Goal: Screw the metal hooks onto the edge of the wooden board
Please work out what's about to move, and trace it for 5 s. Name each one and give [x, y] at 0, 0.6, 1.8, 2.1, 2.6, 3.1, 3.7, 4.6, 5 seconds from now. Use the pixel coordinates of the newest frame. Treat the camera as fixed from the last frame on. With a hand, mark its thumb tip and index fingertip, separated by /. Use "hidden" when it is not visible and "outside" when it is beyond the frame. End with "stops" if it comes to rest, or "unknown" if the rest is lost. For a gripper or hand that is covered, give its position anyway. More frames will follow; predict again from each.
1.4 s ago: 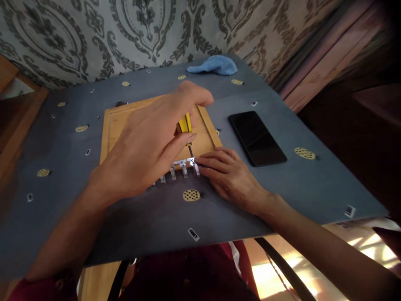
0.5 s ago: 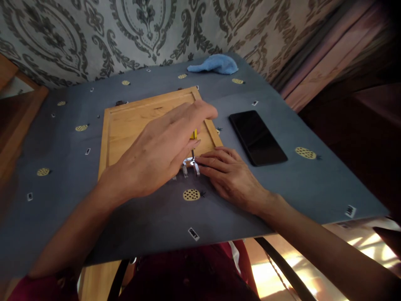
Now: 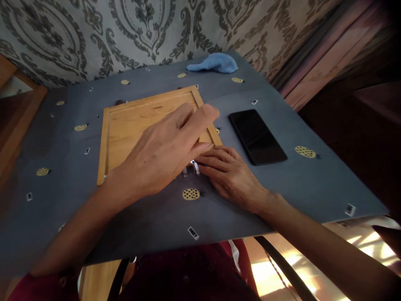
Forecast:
yellow and black screwdriver: [198, 140] [198, 136] [194, 124] [188, 127] [187, 125] [192, 146] [184, 148] [183, 145] [182, 143]
left hand: [202, 146]/[218, 128] [202, 140]/[226, 126] [227, 95]/[223, 111] [232, 96]/[224, 118] [226, 91]/[214, 104] [226, 90]/[225, 119] [223, 106]/[228, 107] [221, 106]/[216, 125] [207, 92]/[210, 115]
right hand: [205, 171]/[194, 170] [205, 170]/[194, 170] [202, 172]/[194, 171] [206, 170]/[193, 171] [206, 170]/[194, 171] [206, 170]/[192, 170] [202, 173]/[185, 170] [202, 170]/[188, 171] [204, 169]/[192, 171]

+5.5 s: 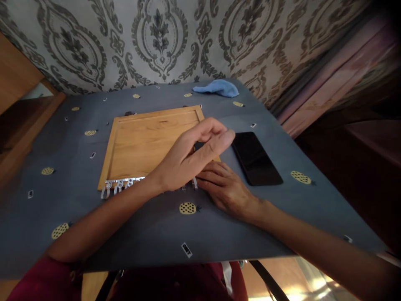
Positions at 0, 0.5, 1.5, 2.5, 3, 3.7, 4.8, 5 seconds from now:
yellow and black screwdriver: [190, 151] [196, 145] [207, 139] [201, 159] [198, 145] [198, 153] stops
left hand: [230, 133]/[229, 146] [206, 145]/[205, 132] [251, 118]/[239, 132] [208, 150]/[214, 145] [197, 141]/[205, 134] [200, 150]/[206, 145] [205, 153]/[214, 144] [204, 154]/[209, 145]

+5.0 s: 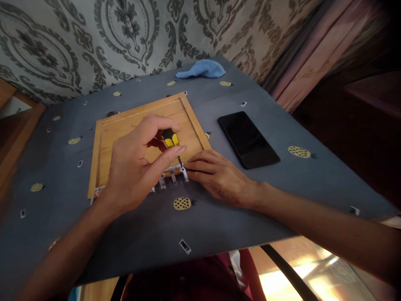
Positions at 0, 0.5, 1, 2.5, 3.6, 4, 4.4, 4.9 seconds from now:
yellow and black screwdriver: [174, 144] [175, 142] [188, 137] [181, 157] [173, 132] [176, 136] [180, 138] hidden
left hand: [180, 145]/[183, 134] [178, 138]/[187, 127] [197, 138]/[208, 129] [190, 127]/[185, 136] [178, 133]/[187, 124] [184, 138]/[190, 133] [184, 141]/[193, 134] [192, 142]/[190, 147]

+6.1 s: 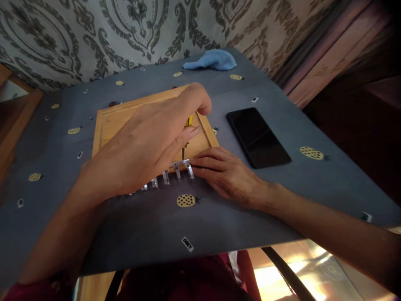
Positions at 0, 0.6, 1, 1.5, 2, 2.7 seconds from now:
yellow and black screwdriver: [188, 128] [187, 150] [186, 152] [185, 155] [188, 128] [155, 143]
left hand: [190, 130]/[203, 118] [189, 130]/[201, 130] [195, 132]/[202, 132] [192, 128]/[200, 131] [188, 126]/[189, 123] [143, 140]/[136, 139]

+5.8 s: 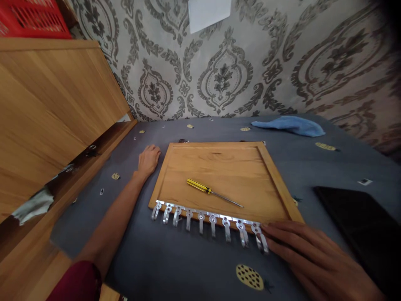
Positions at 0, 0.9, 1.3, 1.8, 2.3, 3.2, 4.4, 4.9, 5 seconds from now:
small metal screw: hidden hidden hidden hidden [198, 198] [198, 198] hidden [212, 182] [229, 181]
left hand: [163, 155]/[161, 150] [174, 156]/[174, 159] [191, 183]/[187, 188] [205, 193]/[195, 197] [271, 263]/[252, 227] [273, 260]/[250, 233] [271, 255]/[250, 233] [268, 255]/[248, 234] [268, 255]/[248, 234]

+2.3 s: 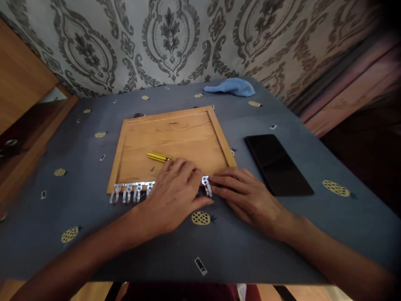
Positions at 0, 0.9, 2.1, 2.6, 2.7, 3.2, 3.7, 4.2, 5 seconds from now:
small metal screw: [152, 169] [152, 169] hidden [162, 150] [175, 145] [207, 168] [206, 176] [205, 179] hidden
right hand: [219, 193]/[206, 190] [225, 185]/[208, 177] [158, 165]/[157, 172] [168, 151]/[168, 152] [178, 148]/[182, 147] [207, 171]/[210, 167] [211, 178]/[209, 175] [209, 184]/[206, 185] [210, 184]/[206, 187]

